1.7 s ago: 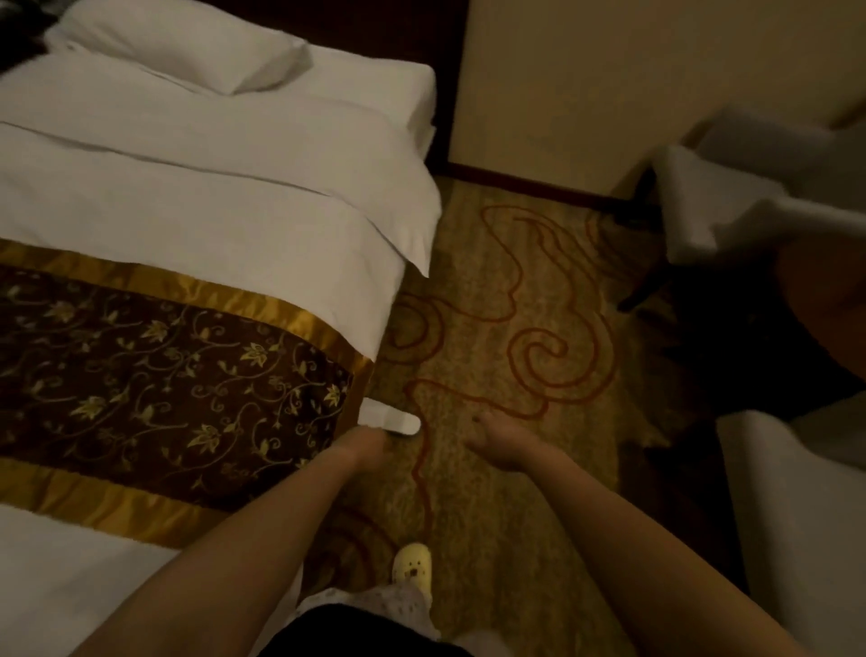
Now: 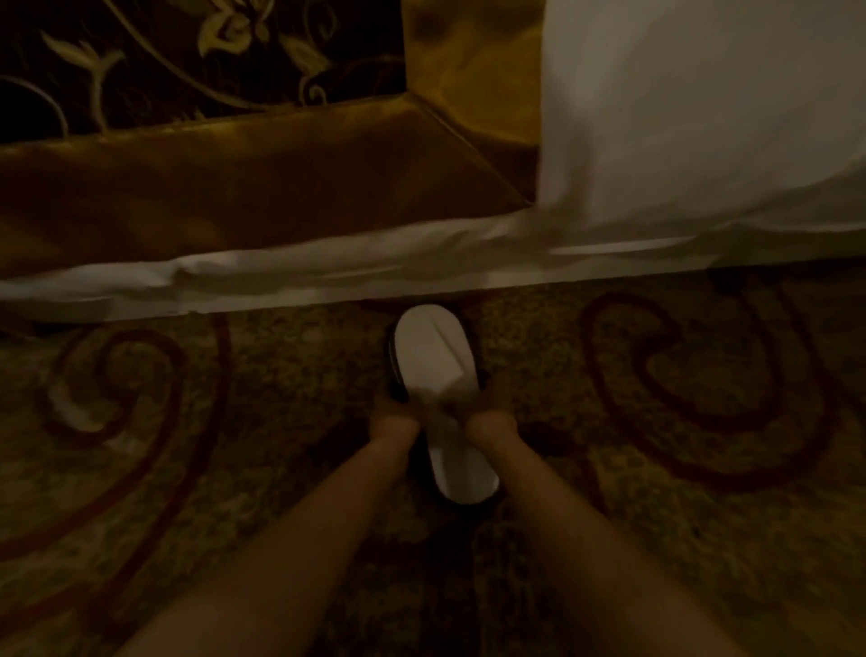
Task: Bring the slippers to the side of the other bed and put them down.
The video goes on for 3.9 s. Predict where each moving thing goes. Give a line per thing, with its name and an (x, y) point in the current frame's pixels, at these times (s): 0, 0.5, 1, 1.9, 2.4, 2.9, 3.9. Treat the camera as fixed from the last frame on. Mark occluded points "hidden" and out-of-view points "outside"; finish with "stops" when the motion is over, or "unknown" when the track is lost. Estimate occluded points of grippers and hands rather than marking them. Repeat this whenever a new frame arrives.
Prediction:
white slipper with dark trim: (445, 402) (481, 397) (520, 390) (520, 390) (520, 390) (493, 387) (471, 420)
white slipper with dark trim: hidden hidden (388, 395) (334, 398) (340, 424) stops

